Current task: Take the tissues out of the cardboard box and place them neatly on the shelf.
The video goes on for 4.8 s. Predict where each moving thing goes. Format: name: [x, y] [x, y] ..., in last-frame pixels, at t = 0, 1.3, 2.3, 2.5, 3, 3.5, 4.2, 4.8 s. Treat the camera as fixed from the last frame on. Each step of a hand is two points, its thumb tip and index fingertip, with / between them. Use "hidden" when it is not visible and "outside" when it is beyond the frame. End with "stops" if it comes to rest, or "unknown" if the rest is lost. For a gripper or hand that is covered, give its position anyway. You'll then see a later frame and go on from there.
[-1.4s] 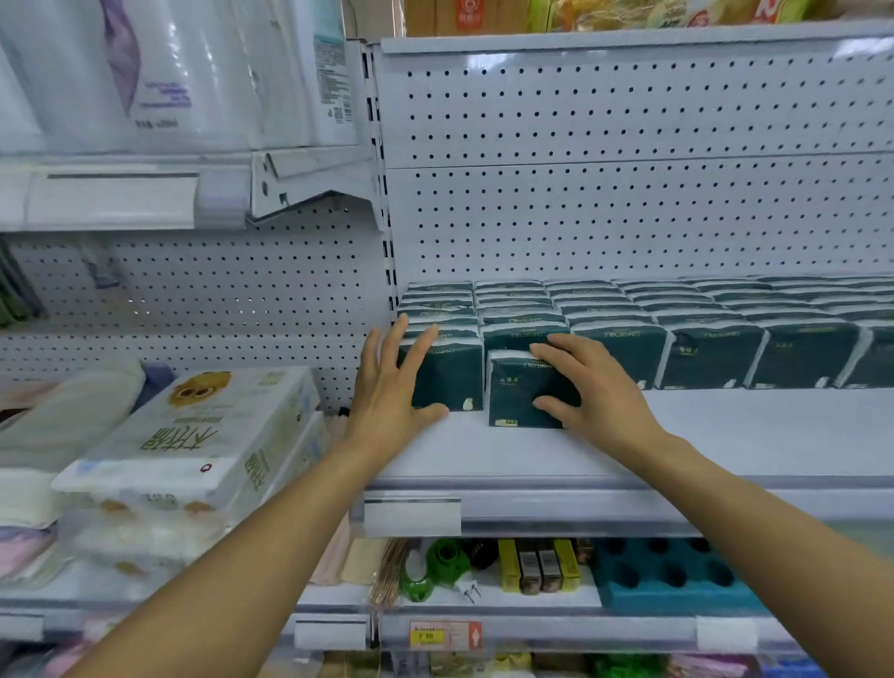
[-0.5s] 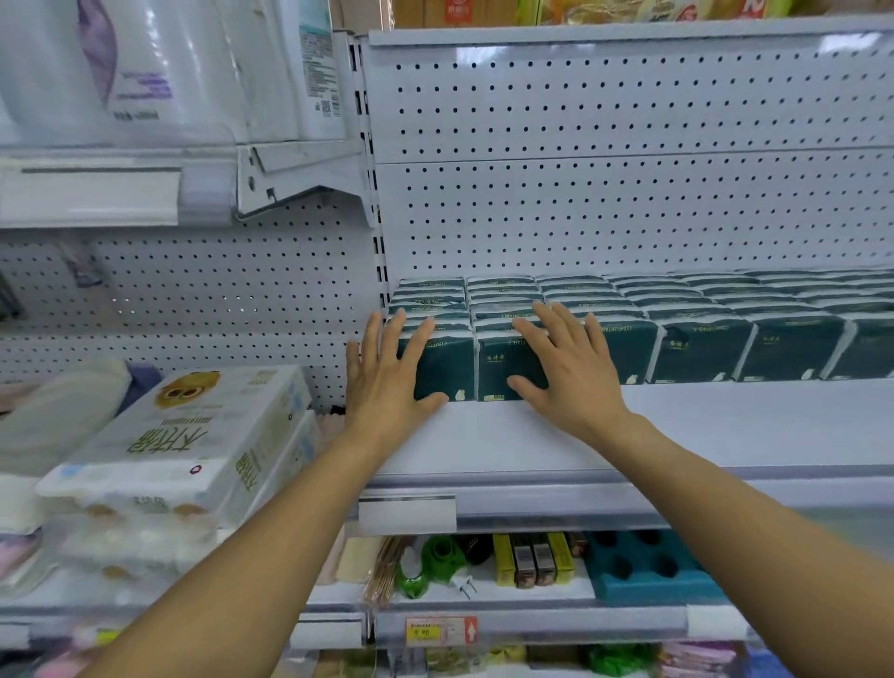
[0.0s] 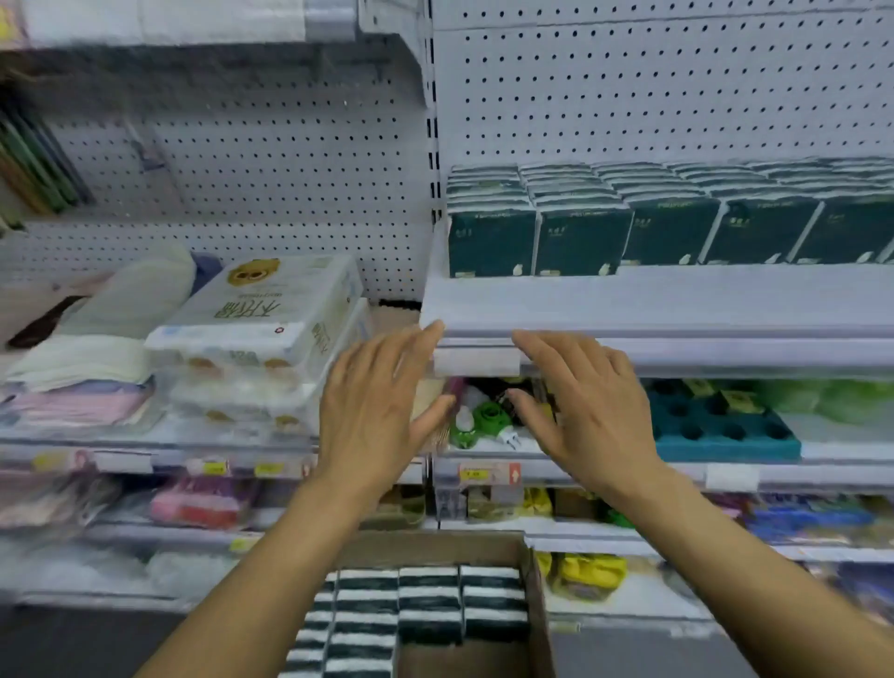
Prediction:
green tissue pack: hidden [498, 634] [531, 529] [588, 479] [746, 271] [678, 268] [671, 239] [674, 238]
green tissue pack: hidden [433, 633] [426, 518] [463, 461] [620, 282] [615, 267] [631, 264] [777, 266]
left hand: [447, 392]/[432, 323] [414, 635]/[421, 601] [425, 510]/[412, 490] [451, 446]/[448, 419] [601, 262]/[599, 246] [599, 246]/[596, 236] [622, 240]/[620, 226] [740, 232]/[721, 187]
right hand: [517, 385]/[523, 334] [503, 629]/[495, 612] [539, 530]/[540, 510] [603, 474]/[601, 448] [773, 252]/[792, 214] [701, 283]/[698, 228] [686, 227]/[693, 169] [786, 273]/[779, 225]

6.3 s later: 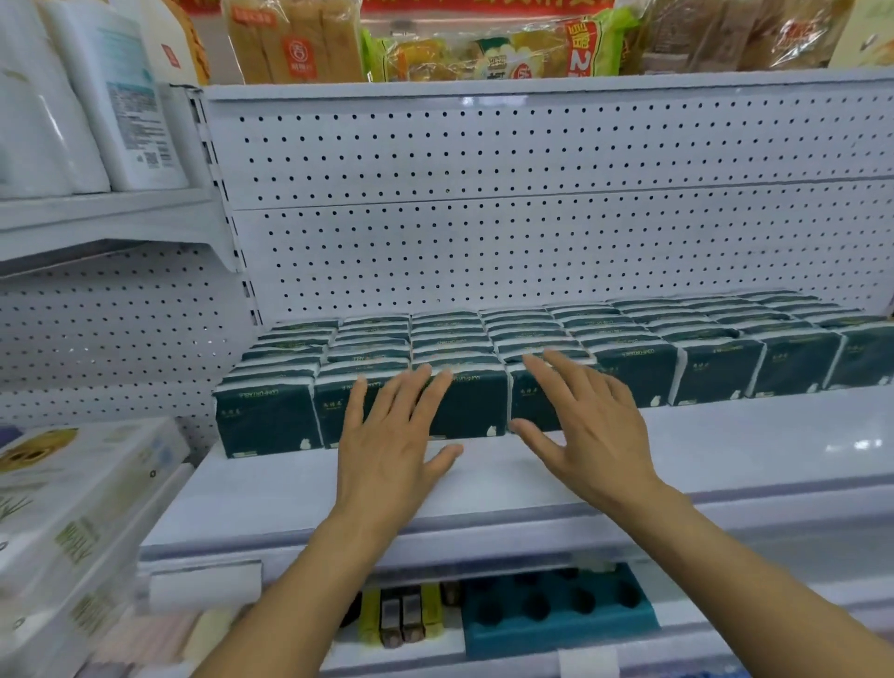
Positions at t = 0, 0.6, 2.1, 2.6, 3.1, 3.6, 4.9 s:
green tissue pack: outside outside outside outside [723, 677] [811, 434] [656, 387]
green tissue pack: outside outside outside outside outside [663, 490] [606, 434]
left hand: [458, 442]/[439, 371] outside outside outside outside/[547, 632] [653, 467]/[635, 427] [598, 412]/[587, 380]
right hand: [518, 414]/[534, 357] outside outside outside [736, 655]/[724, 605] [815, 420]/[801, 383] [636, 379]/[623, 330]

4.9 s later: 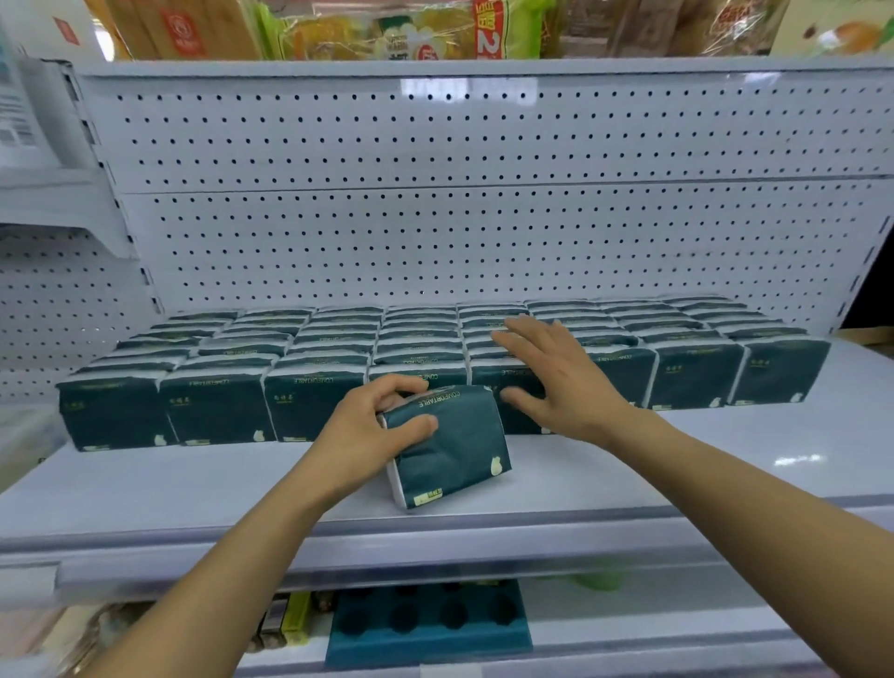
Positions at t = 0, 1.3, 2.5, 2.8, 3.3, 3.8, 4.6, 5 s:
green tissue pack: [447, 445] [614, 391] hidden hidden hidden hidden hidden [612, 389]
left hand: [435, 421]/[432, 387] [523, 414]/[524, 343] outside outside outside outside outside outside
right hand: [505, 386]/[497, 333] [610, 402]/[598, 357] outside outside outside outside outside outside

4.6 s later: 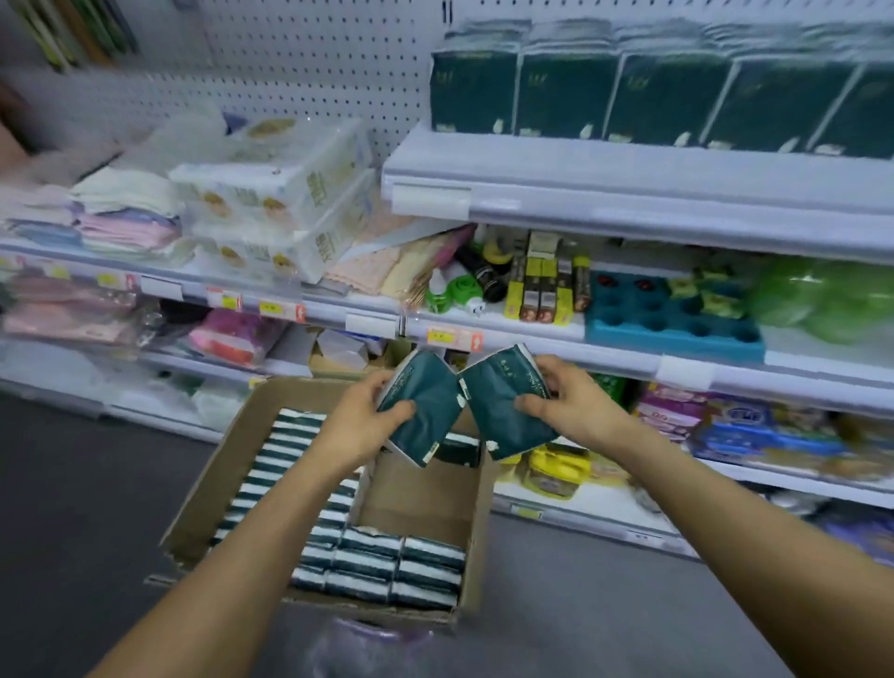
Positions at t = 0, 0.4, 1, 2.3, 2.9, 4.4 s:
green tissue pack: [508, 401] [737, 367] outside outside outside outside
green tissue pack: [420, 405] [620, 358] outside outside outside outside
left hand: [414, 407]/[409, 385] [605, 347]/[601, 313] outside outside outside outside
right hand: [513, 402]/[513, 375] [752, 371]/[778, 347] outside outside outside outside

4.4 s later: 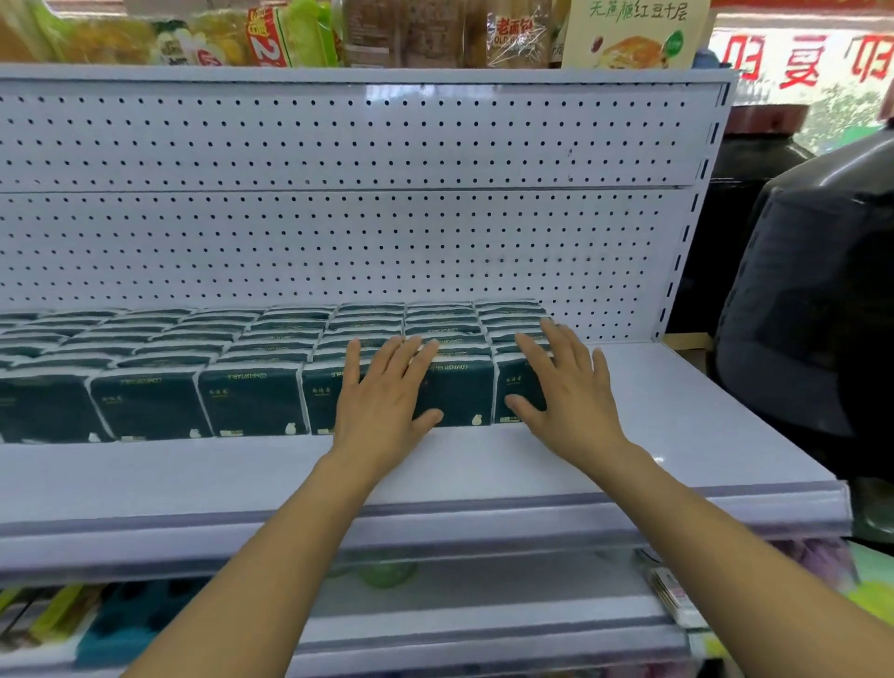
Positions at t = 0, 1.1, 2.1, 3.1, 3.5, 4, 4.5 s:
left hand: [442, 400]/[430, 333] outside outside outside outside outside outside
right hand: [510, 391]/[523, 332] outside outside outside outside outside outside

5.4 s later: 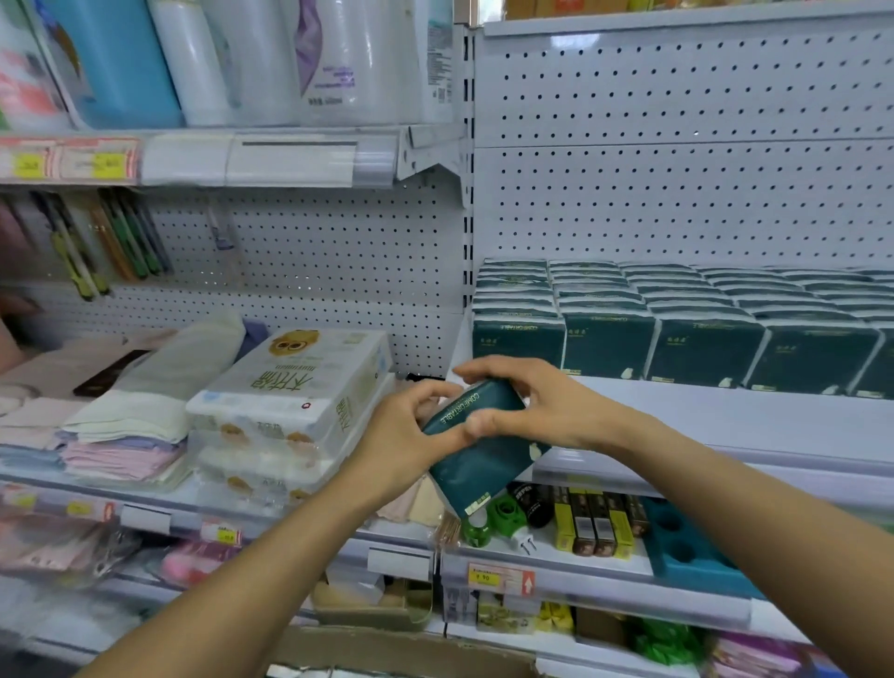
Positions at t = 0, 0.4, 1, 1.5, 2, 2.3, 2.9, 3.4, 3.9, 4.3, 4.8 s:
green tissue pack: [483, 446] [607, 377] [608, 361] stops
green tissue pack: outside outside outside outside outside outside outside outside outside [509, 651] [648, 536]
green tissue pack: outside outside outside outside outside outside outside outside outside [422, 659] [526, 543]
left hand: [479, 430]/[468, 396] [503, 334]/[478, 302] [512, 362]/[477, 297] [507, 357]/[480, 299] [499, 427]/[465, 354] [413, 573]/[389, 497] outside outside/[425, 667] outside/[424, 673] [418, 647]/[407, 630] [519, 515]/[511, 500]
right hand: [466, 422]/[453, 373] [620, 372]/[623, 336] [618, 371]/[625, 329] [608, 367]/[616, 319] [567, 420]/[578, 360] [477, 589]/[478, 525] outside outside outside [511, 648]/[520, 620] [653, 522]/[659, 488]

